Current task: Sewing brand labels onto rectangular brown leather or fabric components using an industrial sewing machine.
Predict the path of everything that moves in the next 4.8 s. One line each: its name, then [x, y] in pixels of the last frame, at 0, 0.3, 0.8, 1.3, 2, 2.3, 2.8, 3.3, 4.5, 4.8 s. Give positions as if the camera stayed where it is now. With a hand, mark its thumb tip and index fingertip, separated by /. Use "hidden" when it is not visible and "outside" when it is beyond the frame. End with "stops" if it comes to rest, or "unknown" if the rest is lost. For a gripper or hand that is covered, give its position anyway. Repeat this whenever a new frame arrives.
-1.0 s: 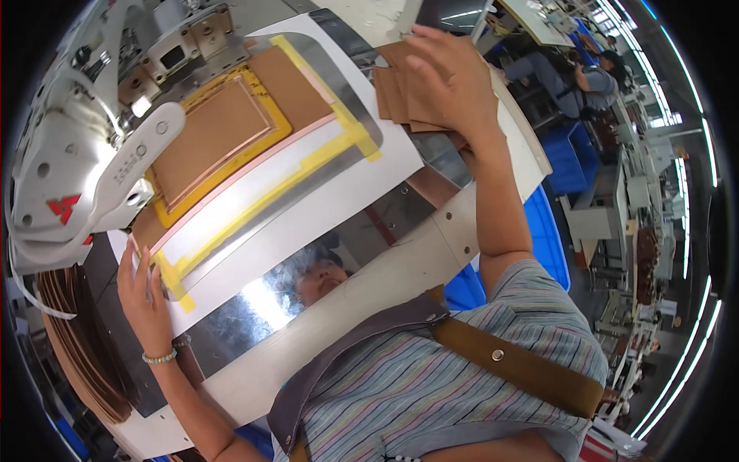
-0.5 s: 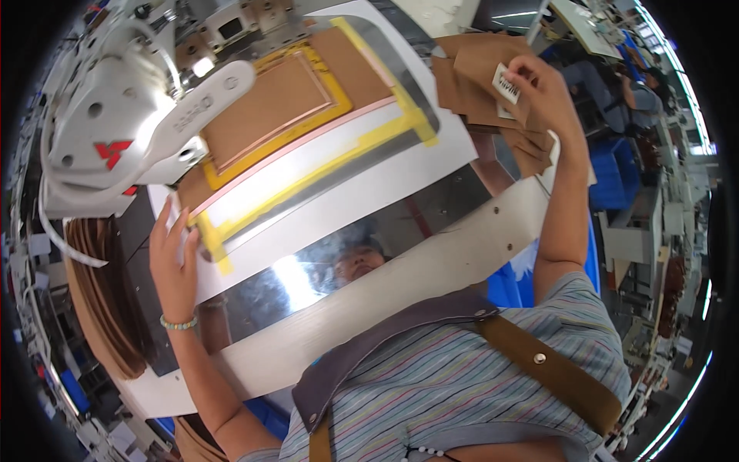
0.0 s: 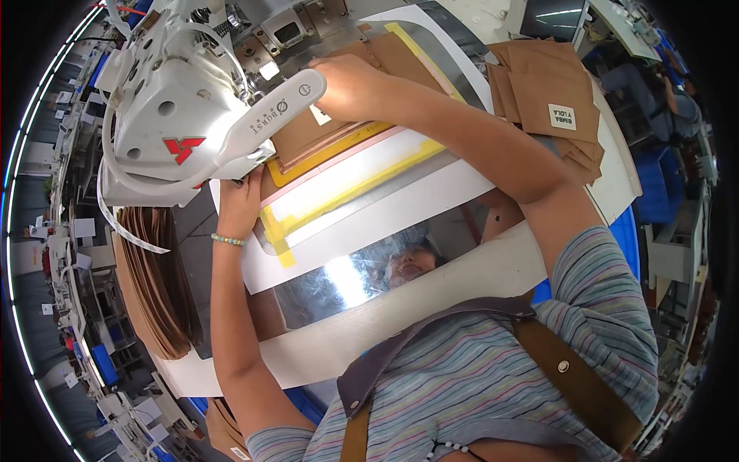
brown fabric piece with white brand label: [309, 120] [311, 119] [331, 97] [336, 100] [327, 101] [323, 97] [325, 99] [329, 128] [345, 157] [346, 157]
left hand: [258, 166]/[258, 156] [269, 163]/[276, 140] [269, 165]/[267, 149] [264, 149]/[266, 132] [257, 149]/[257, 137] [256, 158]/[252, 144] [251, 162]/[246, 146] [248, 170]/[246, 159] [310, 210]/[311, 177] [308, 211]/[310, 176]
right hand: [321, 97]/[313, 95] [318, 107]/[308, 111] [311, 152]/[290, 160] [312, 153]/[293, 161] [305, 157]/[285, 167] [302, 154]/[285, 163] [297, 146]/[283, 153] [304, 141]/[282, 149] [409, 138]/[385, 118] [406, 133]/[391, 120]

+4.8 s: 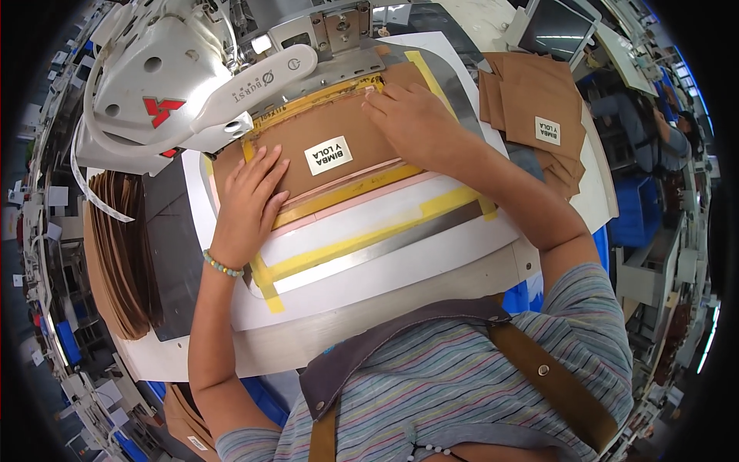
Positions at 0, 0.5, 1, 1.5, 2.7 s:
brown fabric piece with white brand label: [324, 144] [321, 146] [319, 148] [300, 158] [248, 181]
left hand: [279, 194]/[286, 160] [291, 183]/[297, 154] [313, 173]/[319, 147] [320, 170]/[325, 144] [250, 199]/[252, 174]
right hand: [387, 128]/[375, 113] [390, 127]/[370, 112] [378, 126]/[373, 120] [358, 137]/[349, 130] [345, 181]/[321, 171]

